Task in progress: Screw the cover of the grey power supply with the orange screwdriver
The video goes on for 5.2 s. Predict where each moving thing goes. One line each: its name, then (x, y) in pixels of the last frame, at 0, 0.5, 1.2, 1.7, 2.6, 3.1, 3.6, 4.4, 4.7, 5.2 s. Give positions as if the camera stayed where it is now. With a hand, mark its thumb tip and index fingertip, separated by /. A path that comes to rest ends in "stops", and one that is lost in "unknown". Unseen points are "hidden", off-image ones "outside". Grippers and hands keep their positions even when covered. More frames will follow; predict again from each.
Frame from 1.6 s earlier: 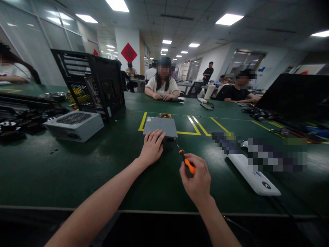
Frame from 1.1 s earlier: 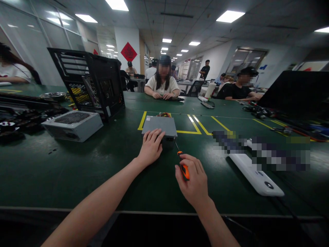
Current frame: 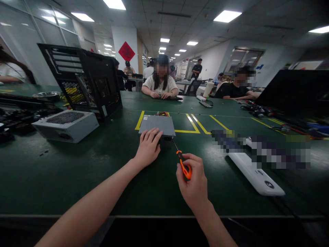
orange and black screwdriver: (182, 162) (182, 162) (184, 156) (182, 155) (183, 156) (186, 158) (184, 158) (182, 161) stops
left hand: (158, 144)/(163, 133) (158, 144)/(163, 133) (158, 145)/(163, 133) (158, 145)/(163, 133) (160, 143)/(163, 132) (164, 148)/(171, 140) (164, 150)/(172, 141) (163, 149)/(172, 141) (163, 149)/(171, 142) (160, 145)/(164, 142)
right hand: (180, 166)/(182, 163) (181, 166)/(181, 164) (183, 165)/(182, 157) (180, 160)/(179, 152) (182, 163)/(181, 154) (185, 162)/(187, 153) (183, 163)/(186, 154) (180, 165)/(179, 156) stops

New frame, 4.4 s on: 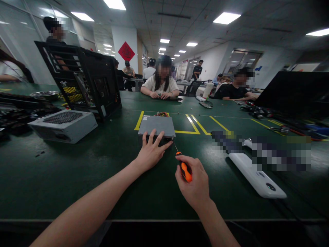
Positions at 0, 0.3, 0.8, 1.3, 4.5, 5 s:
grey power supply with coloured cables: (157, 128) (157, 128) (157, 128) (157, 128) hidden (73, 186)
orange and black screwdriver: (182, 163) (182, 164) (182, 166) (199, 144) hidden (101, 219)
left hand: (163, 151)/(172, 142) (163, 150)/(171, 144) (160, 146)/(164, 143) (161, 150)/(163, 146) unknown
right hand: (180, 167)/(179, 158) (180, 167)/(180, 159) (179, 169)/(180, 160) (195, 132)/(196, 134) unknown

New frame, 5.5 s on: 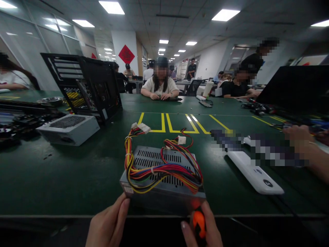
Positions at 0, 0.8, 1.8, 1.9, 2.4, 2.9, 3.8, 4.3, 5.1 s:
grey power supply with coloured cables: (162, 178) (171, 144) (167, 128) stops
orange and black screwdriver: (198, 224) (198, 155) (186, 140) (191, 144) (194, 148) (195, 149) (196, 148) (197, 147) (213, 162)
small screw: hidden hidden hidden hidden hidden hidden hidden (175, 153) (183, 176)
left hand: (128, 207)/(131, 194) (150, 147)/(147, 158) (151, 122)/(148, 128) (146, 123)/(146, 128) (177, 145)/(176, 151) (172, 139)/(177, 144) (162, 153)/(163, 152) (173, 151)/(173, 150) (182, 174)/(184, 164)
right hand: (187, 216)/(196, 190) (192, 152)/(191, 141) (182, 125)/(182, 128) (187, 126)/(187, 131) (191, 133)/(191, 135) (191, 133)/(190, 135) (193, 131)/(192, 134) (196, 129)/(194, 131) unknown

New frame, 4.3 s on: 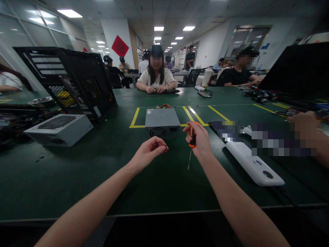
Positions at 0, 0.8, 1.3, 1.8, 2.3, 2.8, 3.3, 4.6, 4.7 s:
orange and black screwdriver: (192, 141) (205, 158) (228, 191) (218, 195) (189, 196) (170, 202) (166, 196) (168, 192) (169, 190)
small screw: (168, 149) (175, 174) (174, 177) (167, 164) (159, 152) (159, 158) (162, 150) stops
left hand: (165, 147)/(165, 146) (173, 172)/(176, 161) (172, 179)/(175, 164) (166, 164)/(165, 163) (158, 150)/(158, 150) (161, 152)/(158, 157) (162, 149)/(164, 152) (162, 147)/(166, 149) (161, 145)/(166, 144)

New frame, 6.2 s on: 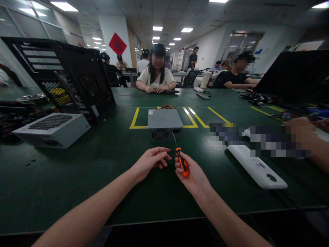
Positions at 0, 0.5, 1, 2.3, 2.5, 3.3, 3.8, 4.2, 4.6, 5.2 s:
orange and black screwdriver: (181, 158) (183, 157) (183, 155) (186, 141) (188, 139) (189, 137) (187, 140) stops
left hand: (168, 153)/(171, 151) (168, 153)/(170, 151) (167, 153)/(170, 150) (156, 144)/(160, 138) (157, 145)/(161, 139) stops
right hand: (180, 153)/(179, 154) (183, 154)/(182, 154) (184, 153)/(183, 153) (185, 141)/(185, 137) (190, 141)/(191, 139) (191, 140)/(190, 137) (186, 146)/(186, 140) stops

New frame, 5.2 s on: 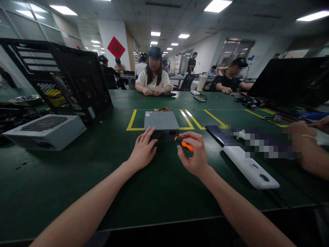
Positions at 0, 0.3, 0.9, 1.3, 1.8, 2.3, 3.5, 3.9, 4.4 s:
orange and black screwdriver: (182, 143) (184, 141) (185, 139) (184, 140) (185, 139) (182, 142) (178, 146) (175, 148) (177, 146)
left hand: (155, 147)/(159, 142) (155, 147)/(159, 142) (154, 147)/(159, 142) (154, 147)/(158, 142) (154, 146)/(158, 138) (152, 146)/(155, 139) (151, 141)/(156, 130) (151, 144)/(154, 130) (155, 146)/(161, 135)
right hand: (180, 148)/(183, 140) (182, 147)/(185, 138) (185, 144)/(186, 137) (183, 144)/(186, 137) (185, 143)/(188, 135) (182, 147)/(183, 143) (177, 152)/(176, 149) (174, 156)/(172, 154) (175, 155)/(173, 151)

